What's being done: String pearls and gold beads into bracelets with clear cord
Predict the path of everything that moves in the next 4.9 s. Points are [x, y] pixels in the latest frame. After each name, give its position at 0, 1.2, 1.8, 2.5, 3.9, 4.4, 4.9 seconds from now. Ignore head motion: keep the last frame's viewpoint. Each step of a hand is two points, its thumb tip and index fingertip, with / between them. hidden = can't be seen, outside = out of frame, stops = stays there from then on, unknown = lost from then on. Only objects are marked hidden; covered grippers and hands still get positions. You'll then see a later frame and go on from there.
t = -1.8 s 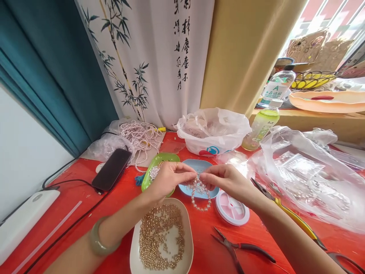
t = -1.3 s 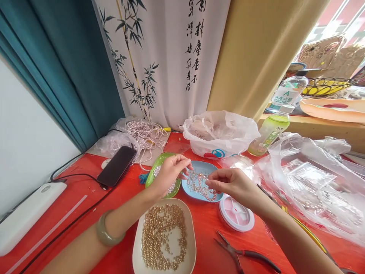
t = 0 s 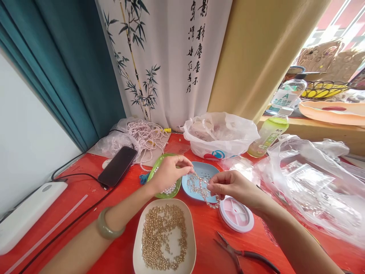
pearl bracelet: [208, 195] [190, 192] [190, 196] [195, 195] [192, 212] [180, 217] [181, 214]
black and red needle-nose pliers: [237, 254] [237, 254] [237, 254] [237, 254] [237, 254] [254, 248] [277, 239]
left hand: [192, 169]/[193, 168] [201, 176]/[201, 171] [199, 177]/[203, 173] [201, 176]/[201, 169] [212, 188]/[208, 185] [212, 190]/[204, 187] [209, 187]/[205, 183]
right hand: [206, 187]/[212, 194] [203, 182]/[207, 183] [204, 183]/[207, 185] [204, 179]/[210, 183] [214, 184]/[212, 187] unknown

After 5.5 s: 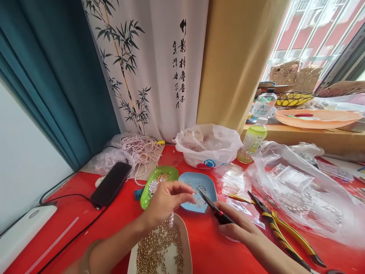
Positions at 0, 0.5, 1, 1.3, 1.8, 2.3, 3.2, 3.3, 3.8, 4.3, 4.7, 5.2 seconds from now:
pearl bracelet: [171, 220] [174, 219] [175, 223] [176, 221] [175, 221] [174, 219] [174, 219] [174, 219] [175, 219] [178, 221] [186, 211] [186, 207]
right hand: [221, 223]/[209, 212] [212, 217]/[205, 218] [214, 218]/[207, 206] [213, 215]/[204, 219] [216, 212]/[208, 224] [213, 217]/[211, 235] [213, 215]/[214, 234] [213, 216]/[214, 233] [213, 215]/[215, 231] [214, 220]/[207, 211] [217, 221]/[210, 208] [217, 220]/[209, 209]

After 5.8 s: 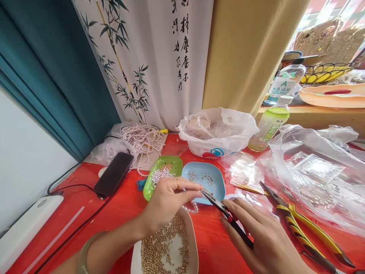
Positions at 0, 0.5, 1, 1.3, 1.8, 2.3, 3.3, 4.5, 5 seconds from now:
pearl bracelet: [191, 207] [192, 209] [190, 205] [192, 204] [192, 204] [192, 204] [185, 202] [197, 227] [198, 222]
black and red needle-nose pliers: [226, 212] [226, 212] [227, 212] [227, 214] [226, 215] [225, 215] [226, 228] [225, 253] [225, 253]
left hand: [201, 192]/[204, 188] [202, 194]/[205, 190] [201, 192]/[204, 192] [200, 194]/[204, 194] [198, 195]/[207, 195] [199, 195]/[203, 198] [193, 176]/[195, 185] [199, 202]/[207, 201] [187, 182]/[192, 183]
right hand: [229, 219]/[217, 206] [228, 219]/[217, 207] [229, 220]/[220, 210] [230, 222]/[219, 211] [226, 222]/[216, 213] [225, 222]/[216, 216] [234, 249]/[223, 224] [213, 178]/[210, 183] [216, 177]/[207, 175]

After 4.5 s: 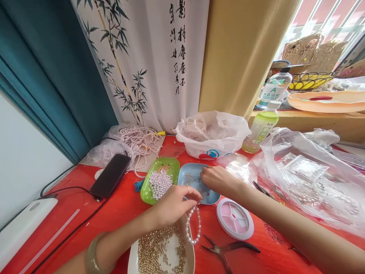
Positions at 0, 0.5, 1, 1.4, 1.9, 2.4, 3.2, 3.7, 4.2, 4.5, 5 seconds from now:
pearl bracelet: [193, 225] [194, 220] [194, 220] [194, 220] [194, 220] [194, 220] [194, 220] [194, 220] [195, 218] [197, 208] [187, 195]
single white pearl bead: hidden hidden hidden hidden [193, 183] [194, 183] [195, 190] [197, 190] hidden hidden hidden
left hand: [195, 201]/[203, 200] [184, 182]/[189, 183] [169, 171]/[171, 170] [173, 172]/[174, 172] [193, 182]/[191, 180] [193, 183]/[191, 180] [197, 190]/[194, 189] [196, 191]/[199, 189] [194, 193]/[193, 197] [194, 179]/[192, 184] [187, 170]/[186, 177]
right hand: [209, 178]/[206, 183] [212, 178]/[203, 175] [204, 177]/[204, 180] [201, 176]/[200, 177] [201, 182]/[199, 185] [201, 183]/[199, 187] [192, 191]/[194, 193] [201, 187]/[200, 192] [201, 185]/[205, 190] [201, 193]/[201, 193] [192, 208]/[196, 205]

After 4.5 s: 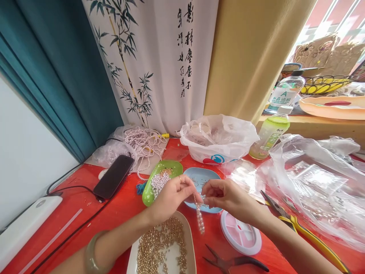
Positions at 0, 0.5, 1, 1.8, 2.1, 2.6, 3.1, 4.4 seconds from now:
pearl bracelet: [200, 218] [190, 203] [190, 210] [189, 231] [188, 237] [183, 214] hidden [189, 214]
left hand: [197, 185]/[195, 191] [190, 176]/[188, 183] [195, 185]/[193, 194] [192, 195]/[188, 204] [192, 195]/[185, 205] [194, 188]/[191, 186] [201, 206]/[203, 206] [200, 199]/[203, 200]
right hand: [204, 201]/[204, 201] [195, 217]/[199, 213] [200, 230]/[196, 220] [195, 226]/[193, 233] [192, 221]/[191, 227] [200, 205]/[206, 211] [198, 208]/[207, 212] [196, 207]/[205, 210]

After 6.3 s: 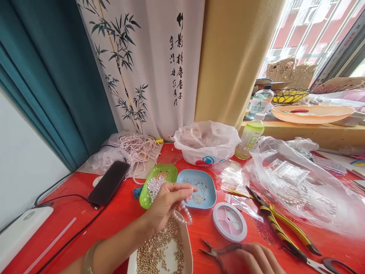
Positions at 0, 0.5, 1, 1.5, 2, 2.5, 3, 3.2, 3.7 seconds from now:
pearl bracelet: [182, 215] [184, 217] [183, 213] [186, 206] [187, 209] stops
black and red needle-nose pliers: [218, 253] [217, 237] [215, 221] [214, 205] [216, 208] stops

